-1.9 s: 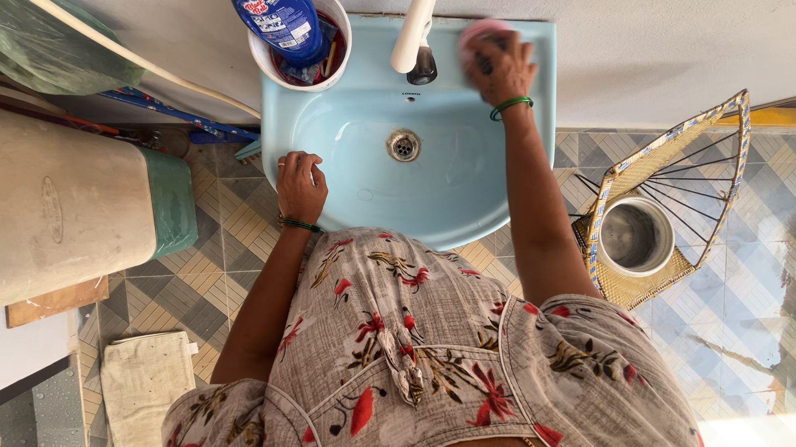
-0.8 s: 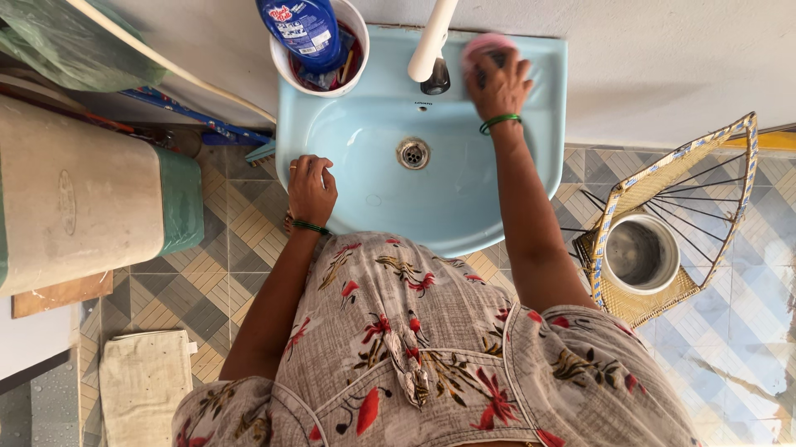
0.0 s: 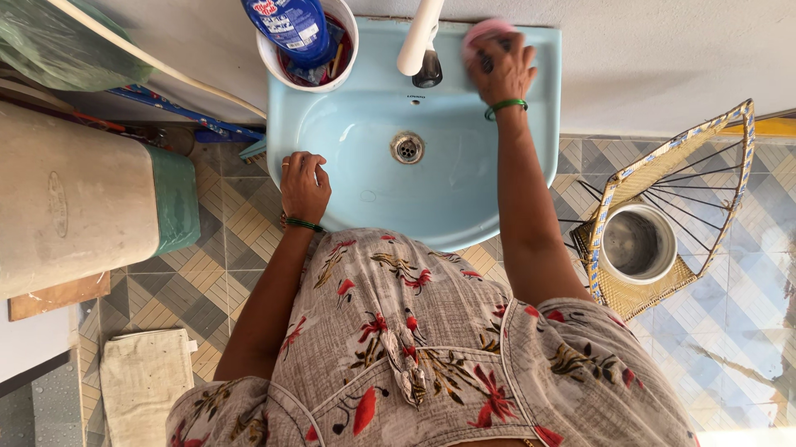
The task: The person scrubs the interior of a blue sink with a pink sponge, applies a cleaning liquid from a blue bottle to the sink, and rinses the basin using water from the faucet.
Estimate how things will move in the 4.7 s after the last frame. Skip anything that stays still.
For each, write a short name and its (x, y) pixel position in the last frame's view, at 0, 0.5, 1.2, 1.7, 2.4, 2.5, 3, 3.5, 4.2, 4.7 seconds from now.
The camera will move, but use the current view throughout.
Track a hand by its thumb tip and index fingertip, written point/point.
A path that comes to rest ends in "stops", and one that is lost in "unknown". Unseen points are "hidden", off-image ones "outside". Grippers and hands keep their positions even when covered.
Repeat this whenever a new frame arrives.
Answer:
pink sponge with steel scourer: (489, 43) (481, 45) (530, 67) (478, 48) (490, 50) (504, 52) (474, 54) (483, 49) (497, 51) (515, 53)
right hand: (467, 68)/(471, 49) (471, 65)/(476, 47) (506, 76)/(515, 63) (460, 70)/(463, 51) (469, 72)/(474, 55) (477, 64)/(484, 49) (460, 72)/(464, 55) (461, 71)/(465, 50) (475, 74)/(481, 56) (489, 68)/(495, 54)

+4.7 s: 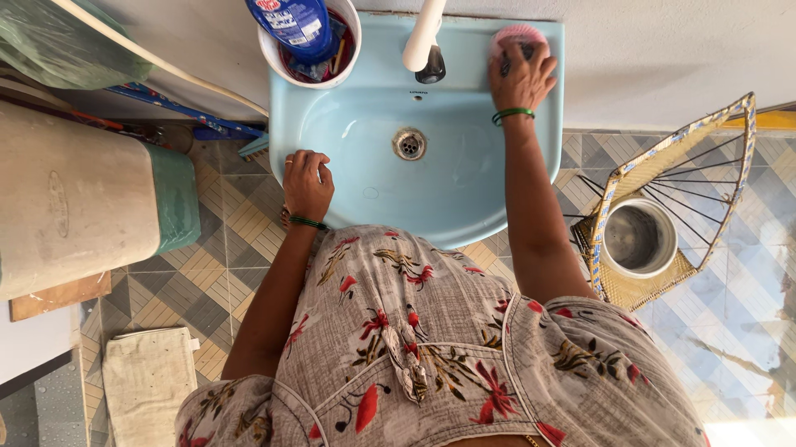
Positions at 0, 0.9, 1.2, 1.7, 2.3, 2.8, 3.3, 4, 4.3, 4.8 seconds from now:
pink sponge with steel scourer: (517, 47) (525, 50) (523, 43) (503, 47) (497, 39) (461, 47) (478, 61) (479, 54) (510, 48) (490, 52)
right hand: (491, 63)/(497, 48) (499, 59)/(509, 46) (495, 64)/(502, 44) (485, 65)/(494, 49) (471, 59)/(477, 40) (452, 70)/(454, 54) (464, 84)/(468, 64) (463, 73)/(468, 54) (483, 66)/(490, 46) (471, 69)/(479, 51)

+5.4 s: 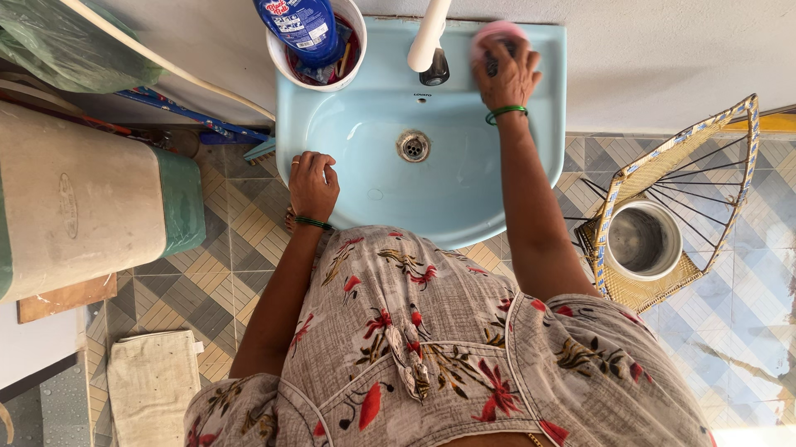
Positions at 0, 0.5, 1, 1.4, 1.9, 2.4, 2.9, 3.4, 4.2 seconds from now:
pink sponge with steel scourer: (499, 46) (500, 54) (536, 39) (510, 48) (485, 61) (500, 50) (486, 54) (485, 61) (491, 52)
right hand: (469, 69)/(474, 49) (476, 68)/(488, 50) (513, 49)/(527, 36) (486, 61)/(496, 45) (466, 87)/(472, 66) (480, 68)/(486, 50) (465, 71)/(476, 51) (468, 83)/(472, 64) (469, 67)/(477, 50)

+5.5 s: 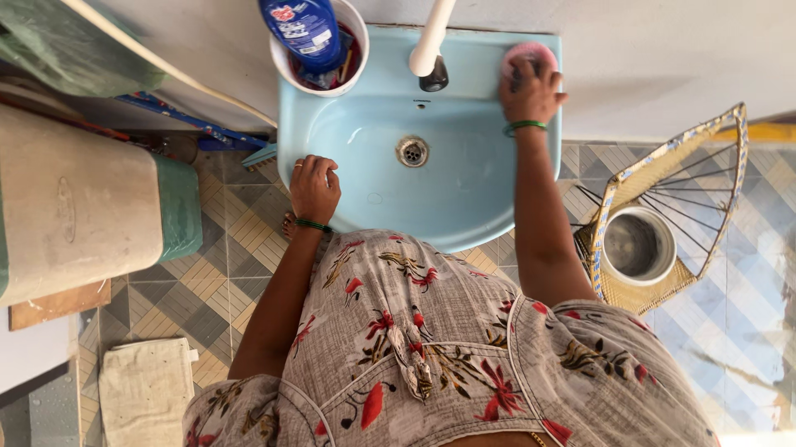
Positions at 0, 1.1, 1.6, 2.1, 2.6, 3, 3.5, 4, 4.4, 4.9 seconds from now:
pink sponge with steel scourer: (527, 65) (458, 65) (469, 91) (436, 111) (399, 122) (451, 118) (471, 123) (390, 118) (493, 120) (517, 87)
right hand: (505, 84)/(512, 68) (443, 100)/(449, 73) (455, 119)/(455, 97) (430, 127)/(429, 111) (402, 120)/(409, 105) (453, 99)/(453, 104) (496, 111)/(481, 113) (404, 107)/(391, 105) (518, 100)/(503, 98) (504, 93)/(523, 83)

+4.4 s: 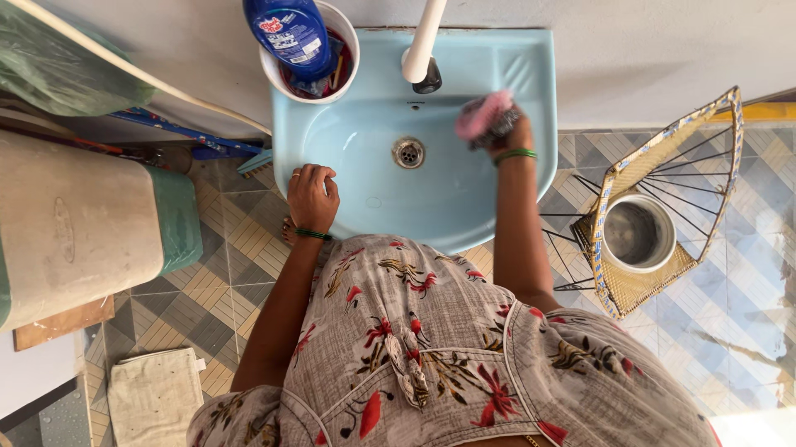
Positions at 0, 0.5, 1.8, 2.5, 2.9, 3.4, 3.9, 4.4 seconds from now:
pink sponge with steel scourer: (486, 119) (510, 85) (458, 68) (484, 61) (496, 74) (515, 108) (434, 223) (463, 200)
right hand: (511, 99)/(496, 97) (496, 92)/(516, 81) (454, 76)/(461, 59) (468, 71)/(478, 56) (483, 85)/(493, 67) (498, 124)/(508, 106) (428, 234)/(425, 224) (459, 208)/(464, 205)

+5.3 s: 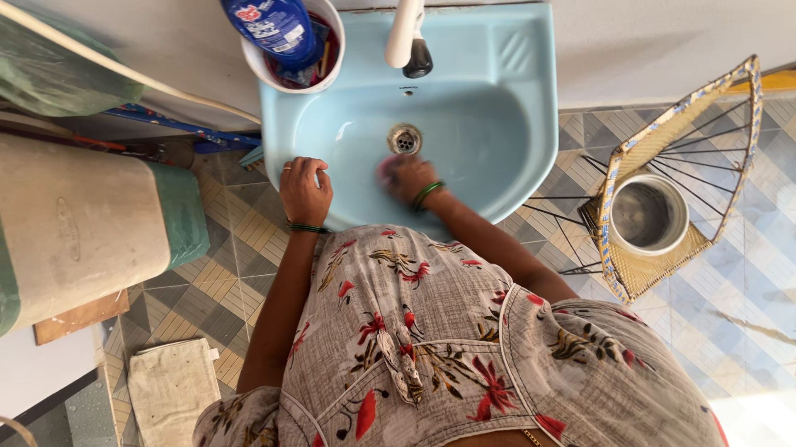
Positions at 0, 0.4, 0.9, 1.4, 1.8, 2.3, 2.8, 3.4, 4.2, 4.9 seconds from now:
pink sponge with steel scourer: (394, 173) (529, 112) (506, 33) (517, 40) (494, 45) (448, 39) (480, 83) (460, 62) (414, 108) (440, 16)
white plastic mug holding a blue cleaner bottle: (292, 45) (292, 45) (292, 45) (292, 45) (292, 45) (292, 45) (292, 45) (292, 45) (289, 43) (290, 67)
left hand: (317, 171)/(321, 167) (318, 169)/(322, 165) (320, 170)/(323, 168) (321, 171)/(324, 168) (320, 172)/(324, 170) (318, 171)/(321, 169) (318, 173)/(322, 170) (318, 168)/(314, 158) (275, 81)/(266, 65) (259, 106)/(265, 96)
right hand: (386, 182)/(393, 177) (515, 121)/(528, 103) (484, 40)/(495, 25) (495, 46)/(510, 35) (481, 58)/(483, 43) (442, 58)/(440, 36) (483, 83)/(480, 86) (453, 79)/(455, 53) (428, 123)/(408, 106) (421, 35)/(432, 10)

